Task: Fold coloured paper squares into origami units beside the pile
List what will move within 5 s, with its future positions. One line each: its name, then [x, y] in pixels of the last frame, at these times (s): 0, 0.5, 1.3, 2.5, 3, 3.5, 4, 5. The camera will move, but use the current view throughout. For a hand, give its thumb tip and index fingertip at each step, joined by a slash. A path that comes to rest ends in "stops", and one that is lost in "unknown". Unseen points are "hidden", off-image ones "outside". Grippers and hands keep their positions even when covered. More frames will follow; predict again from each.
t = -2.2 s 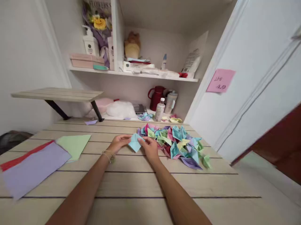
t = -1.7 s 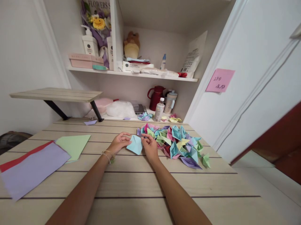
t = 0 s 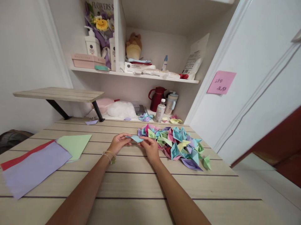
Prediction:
light blue origami paper: [136, 139] [136, 135] [134, 147] [135, 140] [136, 144] [136, 144] [136, 141] [133, 142]
left hand: [131, 140]/[131, 137] [132, 141]/[131, 139] [135, 143]/[133, 143] [131, 140]/[129, 138] [134, 142]/[132, 137] [135, 144]/[135, 139] [133, 141]/[135, 136] [133, 140]/[133, 138]
right hand: [141, 141]/[140, 138] [140, 141]/[141, 140] [139, 142]/[139, 140] [139, 141]/[137, 139] [138, 144]/[136, 143] [137, 144]/[135, 141] [141, 140]/[139, 138] [136, 145]/[135, 139]

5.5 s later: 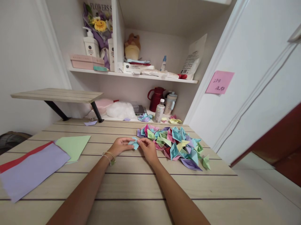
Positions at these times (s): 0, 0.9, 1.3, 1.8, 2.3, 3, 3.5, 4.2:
left hand: [134, 147]/[135, 141] [134, 142]/[134, 139] [133, 142]/[132, 140] [134, 143]/[135, 140] [135, 146]/[134, 145] [132, 141]/[132, 138] [132, 141]/[132, 141] [133, 143]/[133, 144]
right hand: [139, 142]/[138, 143] [139, 141]/[139, 140] [139, 141]/[138, 141] [141, 142]/[140, 139] [142, 139]/[142, 135] [139, 141]/[138, 140] [139, 141]/[138, 142] [136, 144]/[135, 141]

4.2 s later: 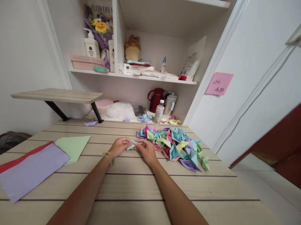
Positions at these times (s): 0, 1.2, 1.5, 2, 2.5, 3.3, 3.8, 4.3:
left hand: [133, 143]/[133, 144] [134, 144]/[131, 141] [135, 146]/[133, 143] [134, 145]/[133, 143] [134, 146]/[131, 141] [134, 144]/[134, 144] [133, 143]/[132, 144] [131, 142]/[131, 135]

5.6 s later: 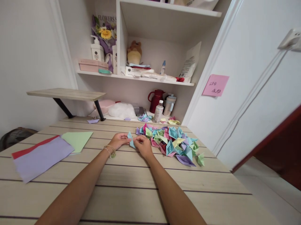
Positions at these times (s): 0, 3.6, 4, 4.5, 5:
lavender paper sheet: [42, 157] [128, 141] [134, 137] [134, 133] [134, 132]
right hand: [135, 141]/[133, 141] [143, 140]/[141, 137] [145, 141]/[145, 135] [141, 138]/[140, 139] [145, 136]/[147, 131]

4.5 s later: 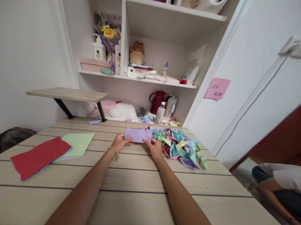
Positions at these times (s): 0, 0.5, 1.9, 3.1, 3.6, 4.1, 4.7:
left hand: [134, 139]/[133, 137] [131, 136]/[124, 131] [133, 141]/[134, 141] [134, 139]/[131, 132] [135, 140]/[137, 140] [135, 142]/[136, 133] [136, 142]/[136, 139]
right hand: [145, 140]/[144, 141] [149, 138]/[150, 133] [141, 144]/[141, 142] [141, 144]/[143, 144] [142, 144]/[142, 141] [140, 147]/[140, 137] [142, 142]/[143, 142]

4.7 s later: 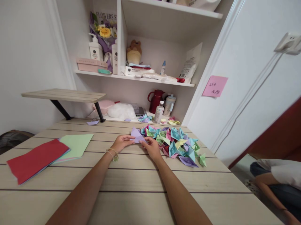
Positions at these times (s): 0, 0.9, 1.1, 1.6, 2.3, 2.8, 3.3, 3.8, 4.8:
lavender paper sheet: [137, 136] [136, 136] [136, 138] [137, 140] [138, 141] [137, 140] [138, 144] [140, 145] [135, 143]
right hand: [141, 141]/[142, 142] [140, 144]/[141, 145] [139, 145]/[142, 148] [141, 142]/[141, 145] [142, 142]/[141, 146] [143, 140]/[142, 138] [141, 146]/[141, 138] [144, 143]/[142, 143] [140, 146]/[138, 140]

